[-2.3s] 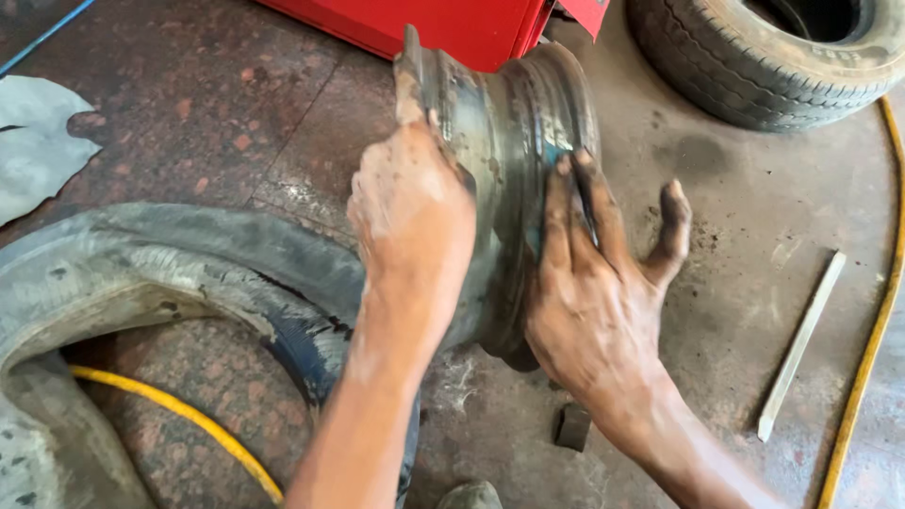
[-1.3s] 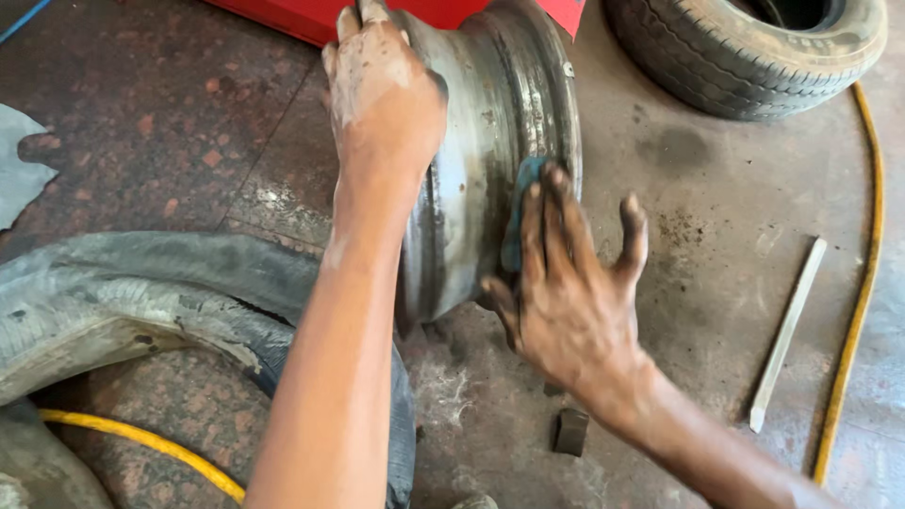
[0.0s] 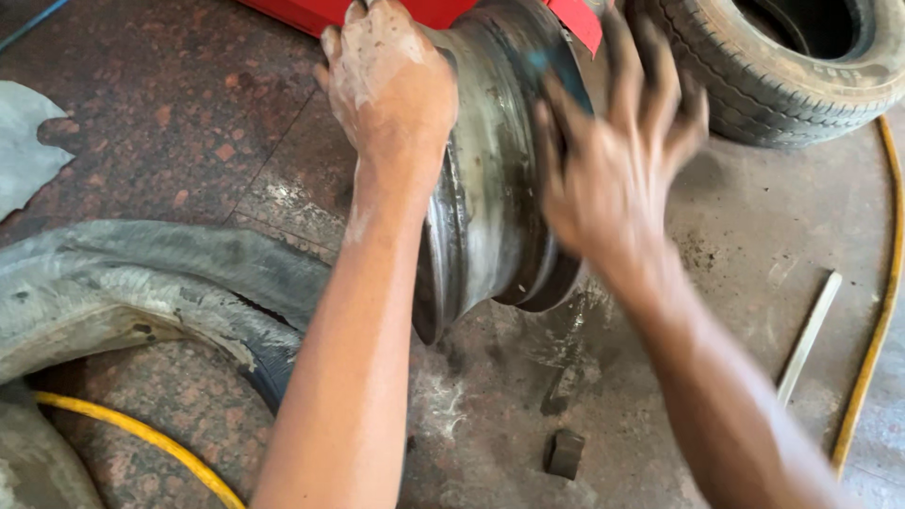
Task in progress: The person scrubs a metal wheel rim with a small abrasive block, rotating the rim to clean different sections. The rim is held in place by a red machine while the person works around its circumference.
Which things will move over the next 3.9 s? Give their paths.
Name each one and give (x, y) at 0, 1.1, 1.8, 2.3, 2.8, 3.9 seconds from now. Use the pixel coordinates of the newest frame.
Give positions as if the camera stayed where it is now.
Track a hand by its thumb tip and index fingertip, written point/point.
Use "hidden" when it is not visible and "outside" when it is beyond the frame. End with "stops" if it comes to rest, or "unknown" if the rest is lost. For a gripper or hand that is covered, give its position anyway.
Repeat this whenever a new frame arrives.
metal wheel rim: (498, 167) (491, 160) (500, 169) (494, 171) (489, 172) (493, 201)
small abrasive pad: (552, 92) (550, 164) hidden hidden hidden (508, 228)
left hand: (402, 28)/outside outside (404, 37)/outside unknown
right hand: (539, 109)/(544, 80) (549, 187)/(544, 137) (515, 26)/(517, 21) (543, 104)/(534, 69) (497, 15)/(512, 14) (508, 253)/(517, 194)

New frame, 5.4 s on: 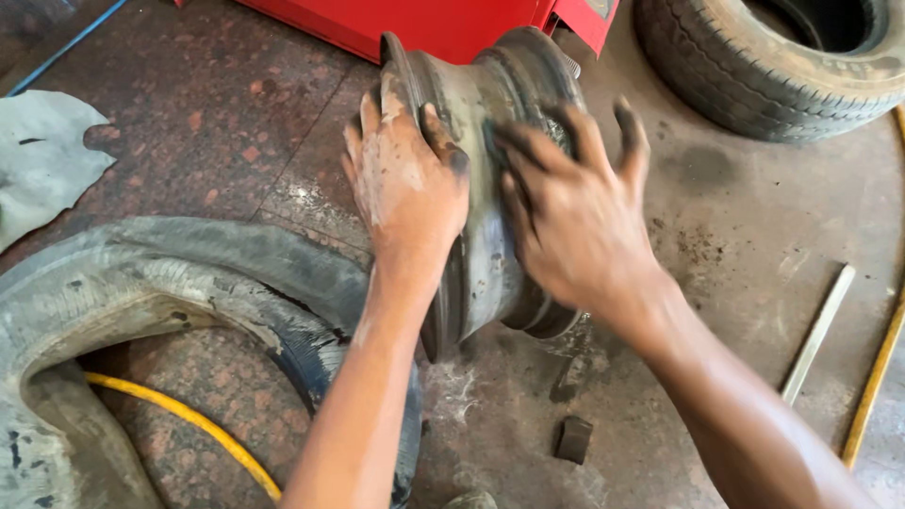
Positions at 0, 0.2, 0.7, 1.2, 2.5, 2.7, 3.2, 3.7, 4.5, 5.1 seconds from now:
metal wheel rim: (492, 191) (499, 193) (495, 196) (496, 190) (494, 204) (481, 207) (460, 210) (457, 216) (440, 201) (452, 208)
small abrasive pad: (499, 144) (494, 85) (500, 145) (511, 105) hidden hidden hidden hidden hidden hidden
left hand: (432, 111)/(385, 70) (436, 121)/(389, 81) (443, 133)/(399, 96) (451, 148)/(397, 99) (521, 166)/(500, 155) (519, 182)/(493, 178) (510, 177)/(490, 146) (483, 113)/(477, 110) (476, 135)/(456, 101) (480, 130)/(469, 103)
right hand: (505, 176)/(496, 137) (507, 114)/(499, 97) (513, 185)/(498, 143) (529, 128)/(524, 118) (495, 47)/(496, 42) (496, 33)/(500, 39) (494, 57)/(476, 46) (479, 44)/(475, 49) (482, 69)/(466, 62) (479, 72)/(460, 62)

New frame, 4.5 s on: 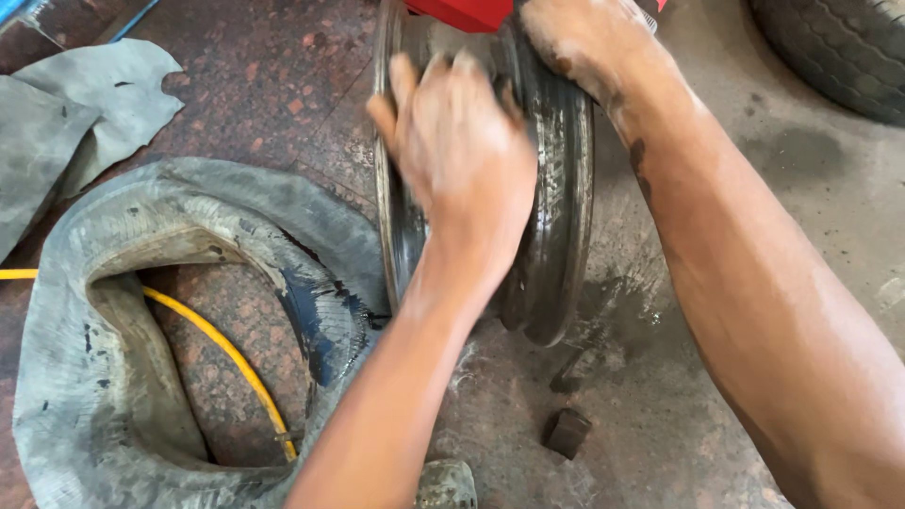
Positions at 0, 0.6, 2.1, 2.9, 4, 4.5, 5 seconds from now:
metal wheel rim: (485, 167) (497, 174) (502, 168) (499, 174) (488, 189) (486, 180) (514, 166)
left hand: (482, 95)/(462, 58) (494, 90)/(485, 61) (499, 115)/(477, 79) (473, 169)/(459, 127) (440, 73)/(437, 39) (447, 55)/(437, 16) (491, 93)/(424, 15)
right hand: (534, 23)/(522, 16) (531, 26)/(516, 17) (561, 29)/(564, 30) (532, 10)/(535, 10) outside/(521, 15) outside/(533, 9) (528, 30)/outside

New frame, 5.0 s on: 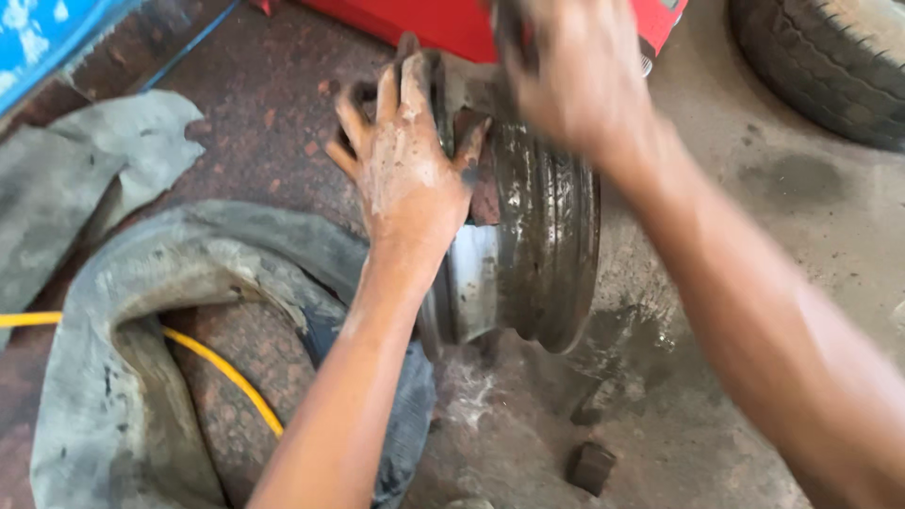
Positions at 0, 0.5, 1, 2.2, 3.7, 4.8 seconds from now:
metal wheel rim: (502, 201) (502, 190) (512, 193) (507, 184) (508, 167) (525, 152)
small abrasive pad: (479, 181) (467, 140) (458, 81) hidden (505, 86) (527, 165)
left hand: (478, 132)/(411, 61) (442, 101)/(398, 57) (416, 106)/(432, 107) (385, 138)/(422, 124) (450, 97)/(411, 65) (441, 57)/(425, 40)
right hand: (511, 74)/(500, 37) (473, 207)/(478, 127) (460, 120)/(467, 70) (441, 130)/(433, 73) (487, 146)/(519, 79) (519, 221)/(534, 167)

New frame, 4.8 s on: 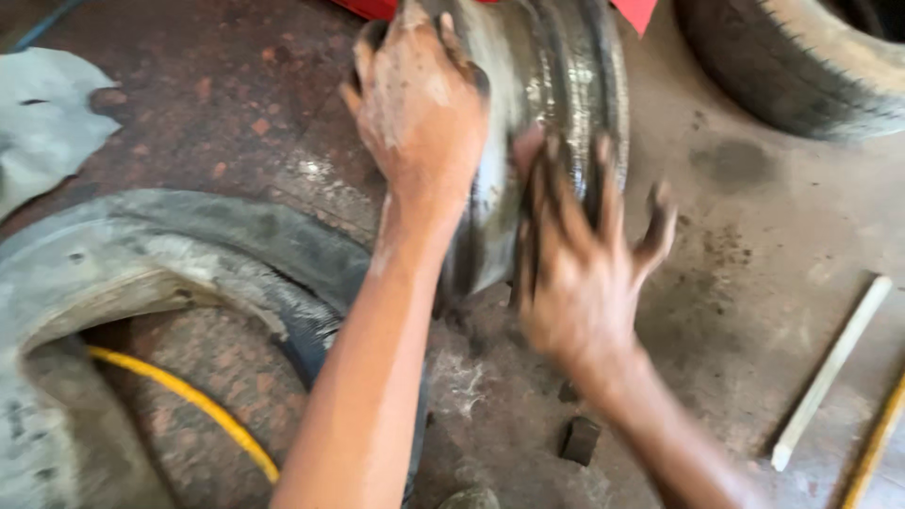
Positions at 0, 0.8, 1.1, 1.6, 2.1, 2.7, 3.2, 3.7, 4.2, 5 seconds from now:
metal wheel rim: (523, 141) (513, 149) (514, 146) (511, 143) (516, 134) (509, 151) (506, 154) (522, 130) (522, 138) (517, 145)
small abrasive pad: (530, 156) hidden hidden hidden (525, 159) hidden hidden (530, 216) hidden hidden
left hand: (442, 31)/(419, 9) (442, 24)/(417, 14) (438, 22)/(413, 7) (431, 3)/(410, 0) (427, 3)/outside (437, 23)/outside (434, 24)/outside (435, 0)/outside (439, 3)/outside (433, 14)/(409, 2)
right hand: (521, 212)/(535, 157) (513, 205)/(522, 134) (530, 148)/(520, 67) (534, 174)/(517, 104) (526, 201)/(521, 130) (519, 83)/(504, 17) (528, 139)/(506, 62) (537, 258)/(522, 202) (569, 129)/(569, 74) (558, 74)/(546, 26)

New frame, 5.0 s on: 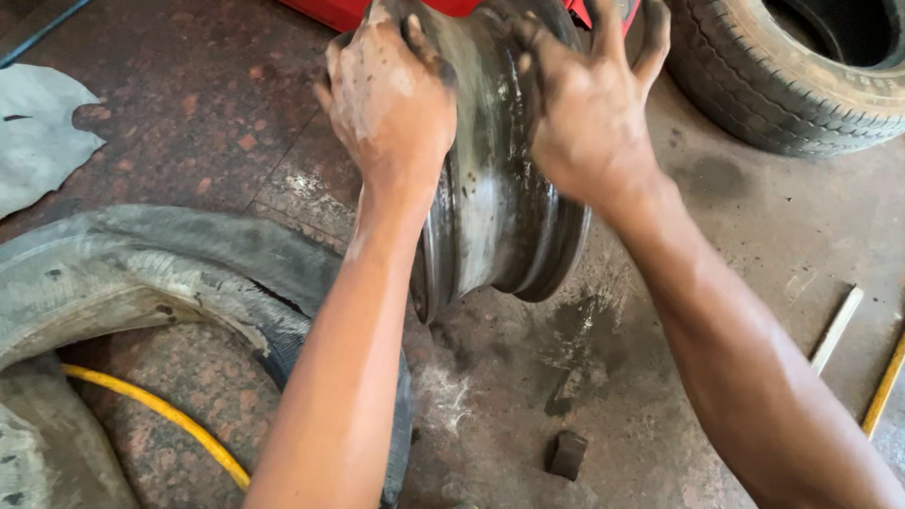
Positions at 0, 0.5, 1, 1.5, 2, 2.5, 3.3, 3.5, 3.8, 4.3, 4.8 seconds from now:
metal wheel rim: (498, 153) (498, 147) (504, 138) (496, 146) (504, 142) (495, 149) (497, 182) (502, 191) (492, 182) (484, 186) (492, 177)
left hand: (410, 30)/(387, 19) (414, 28)/(387, 21) (435, 26)/(408, 27) (415, 21)/(383, 21) (424, 27)/(380, 18) (430, 66)/(375, 35) (425, 102)/(379, 63) (427, 117)/(389, 73) (420, 116)/(389, 83) (422, 128)/(381, 94) (411, 114)/(384, 89)
right hand: (532, 83)/(519, 37) (502, 185)/(495, 116) (479, 229)/(478, 172) (477, 170)/(479, 110) (492, 204)/(502, 143) (498, 113)/(489, 50) (508, 249)/(504, 185) (480, 171)/(467, 116) (475, 161)/(467, 108) (470, 165)/(452, 113) (478, 176)/(464, 123)

